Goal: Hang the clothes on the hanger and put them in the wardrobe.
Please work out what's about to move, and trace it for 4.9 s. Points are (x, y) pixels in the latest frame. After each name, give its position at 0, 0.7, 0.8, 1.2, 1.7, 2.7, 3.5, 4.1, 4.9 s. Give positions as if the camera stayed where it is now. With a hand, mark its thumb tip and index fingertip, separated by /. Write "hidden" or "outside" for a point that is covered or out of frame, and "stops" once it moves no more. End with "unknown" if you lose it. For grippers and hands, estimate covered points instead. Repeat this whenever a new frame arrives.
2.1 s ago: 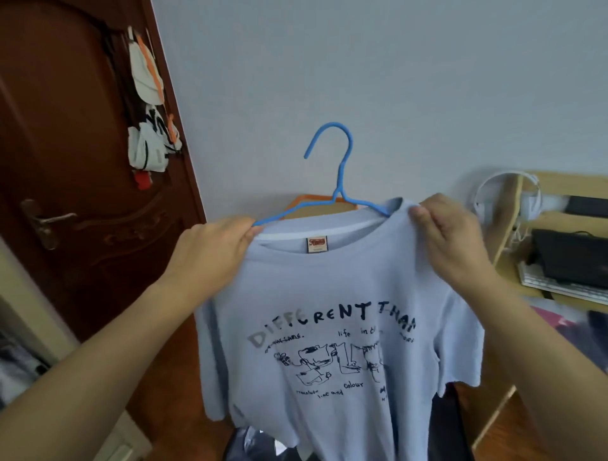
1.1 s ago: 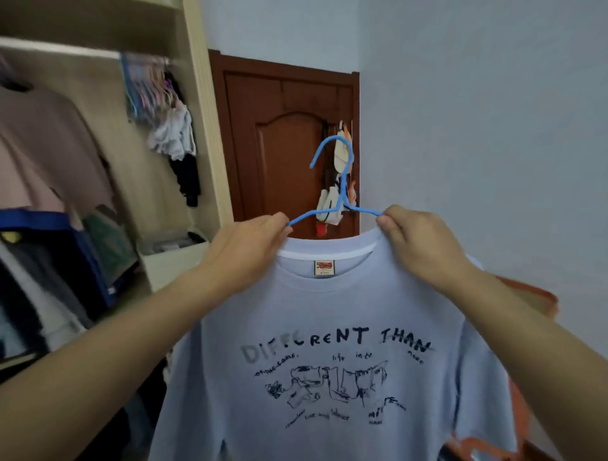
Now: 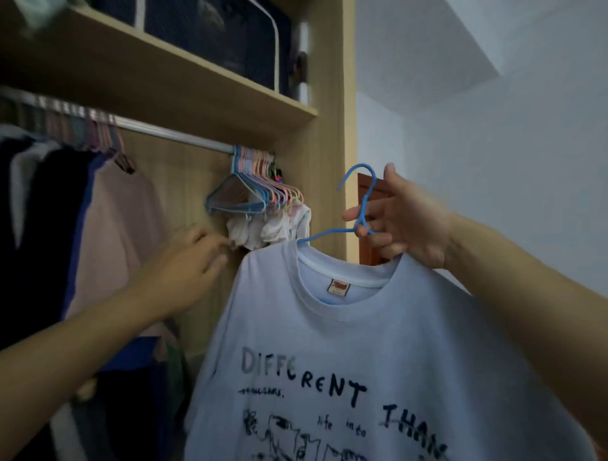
light blue lettered T-shirt: (337, 385) (225, 281) (225, 271) (208, 228) (208, 234) (138, 239) (143, 277) hidden hidden
blue hanger: (361, 228) (211, 185) (211, 182) (197, 147) (186, 161) (114, 149) (114, 149) hidden hidden
turquoise hanger: hidden hidden hidden hidden hidden hidden (222, 166) outside hidden
bunch of assorted clothes on hangers: (71, 257) (37, 239) (39, 229) (62, 187) (50, 190) (19, 195) (42, 208) hidden hidden
left hand: (223, 255)/(227, 244) (110, 181)/(107, 160) (107, 167)/(95, 150) (131, 155)/(110, 131) (123, 159)/(100, 139) (114, 171)/(108, 162) (136, 185)/(131, 171) outside outside
right hand: (386, 164)/(347, 221) (246, 152)/(226, 178) (235, 165)/(223, 174) (215, 138)/(209, 139) (193, 169)/(195, 173) (249, 183)/(249, 180) (256, 186)/(254, 190) outside unknown

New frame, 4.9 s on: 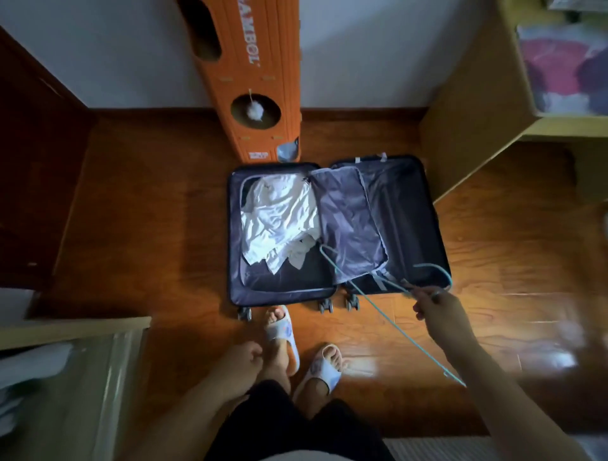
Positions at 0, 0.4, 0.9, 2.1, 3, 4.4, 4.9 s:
turquoise hanger: (404, 304) (388, 255) (358, 224) (349, 228) (347, 228) outside outside
white T-shirt with small black logo: (278, 214) (278, 214) (280, 205) (287, 212) (288, 213) (556, 184) (558, 211)
left hand: (259, 357)/(263, 352) (293, 280)/(295, 282) (303, 221)/(299, 214) (284, 278)/(284, 280) (267, 245)/(273, 241) (463, 66)/(443, 113) (380, 154)/(359, 160)
right hand: (415, 292)/(409, 302) (395, 245)/(389, 248) (364, 220)/(359, 220) (356, 224)/(350, 225) (354, 226)/(348, 225) outside outside

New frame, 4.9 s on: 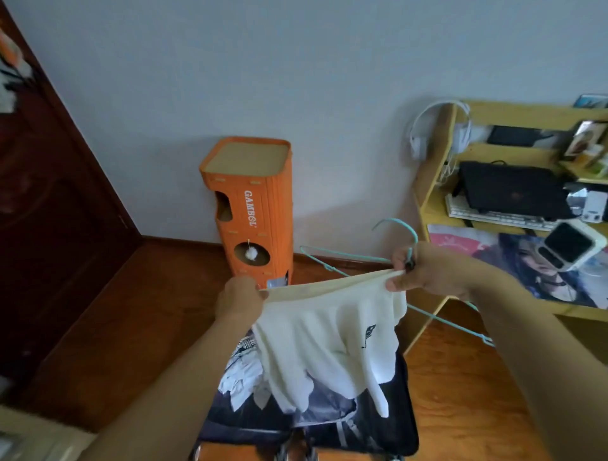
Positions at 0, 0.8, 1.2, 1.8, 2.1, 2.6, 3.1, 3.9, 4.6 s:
turquoise hanger: (404, 276) (422, 343) (420, 349) (397, 338) (412, 309) (383, 320) (474, 299) (441, 242) (394, 235)
white T-shirt with small black logo: (328, 337) (324, 390) (294, 406) (303, 366) (305, 370) (334, 387) (341, 343) (351, 364) (300, 374)
left hand: (270, 295)/(259, 297) (280, 299)/(284, 300) (281, 283)/(285, 283) (322, 271)/(315, 275) (312, 251)/(309, 249) (367, 265)/(372, 265) (220, 189)/(214, 226) (409, 217)/(379, 217) (352, 217)/(337, 249)
right hand: (388, 285)/(407, 279) (398, 340)/(424, 343) (431, 325)/(423, 330) (399, 292)/(394, 310) (419, 265)/(411, 282) (391, 278)/(381, 298) (497, 255)/(471, 279) (462, 192)/(451, 200) (446, 221)/(448, 196)

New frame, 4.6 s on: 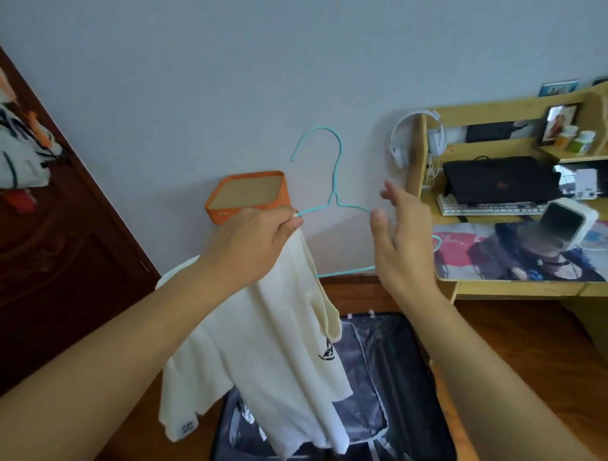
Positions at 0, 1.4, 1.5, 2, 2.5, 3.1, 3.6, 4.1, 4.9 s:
turquoise hanger: (334, 223) (287, 215) (276, 210) (271, 208) (256, 248) (276, 276) (278, 239) (290, 241) (260, 217)
white T-shirt with small black logo: (266, 337) (248, 309) (244, 307) (250, 317) (286, 341) (304, 342) (308, 339) (310, 345) (270, 347)
left hand: (301, 215)/(290, 240) (269, 184)/(269, 193) (256, 180)/(256, 190) (253, 182)/(259, 193) (238, 236)/(241, 233) (265, 268)/(264, 263) (267, 232)/(266, 237) (281, 235)/(278, 243) (186, 245)/(185, 251)
right hand: (379, 208)/(380, 188) (294, 283)/(288, 280) (290, 298)/(284, 290) (290, 306)/(276, 285) (393, 292)/(371, 287) (429, 284)/(400, 282) (389, 260)/(382, 237) (367, 251)/(385, 262) (299, 225)/(311, 237)

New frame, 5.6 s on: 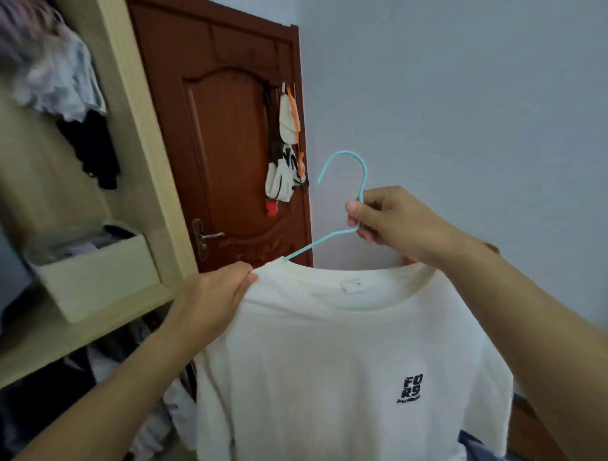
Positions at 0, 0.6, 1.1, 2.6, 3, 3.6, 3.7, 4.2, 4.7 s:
light blue lettered T-shirt: (9, 276) (9, 276) (9, 276) outside outside outside outside outside outside
turquoise hanger: (356, 229) (163, 181) (91, 86) outside outside outside outside outside outside
white T-shirt with small black logo: (347, 375) (138, 298) (103, 219) outside outside outside outside outside outside
left hand: (254, 272)/(249, 281) (101, 198)/(111, 198) outside outside outside outside outside outside outside
right hand: (347, 202)/(352, 229) (131, 147)/(138, 175) outside/(60, 64) outside outside outside outside outside outside

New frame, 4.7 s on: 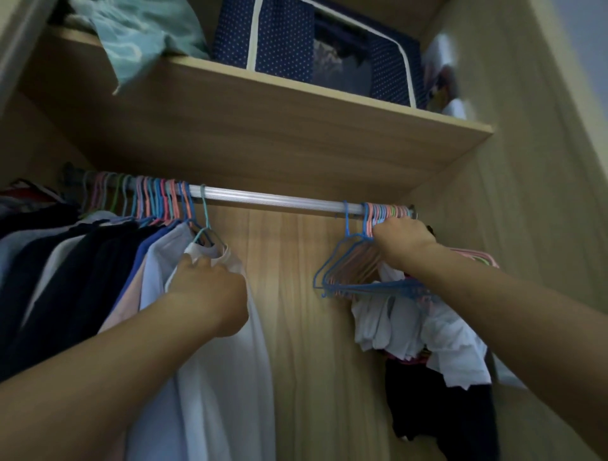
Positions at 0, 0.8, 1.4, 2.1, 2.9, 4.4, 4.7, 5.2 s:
white T-shirt with small black logo: (228, 366) (221, 377) (202, 457) outside hidden hidden hidden hidden
blue hanger: (347, 257) (303, 233) outside outside hidden hidden hidden hidden
left hand: (236, 299)/(232, 286) (228, 422)/(219, 402) outside outside unknown
right hand: (393, 238)/(385, 236) (326, 243)/(317, 224) outside outside unknown

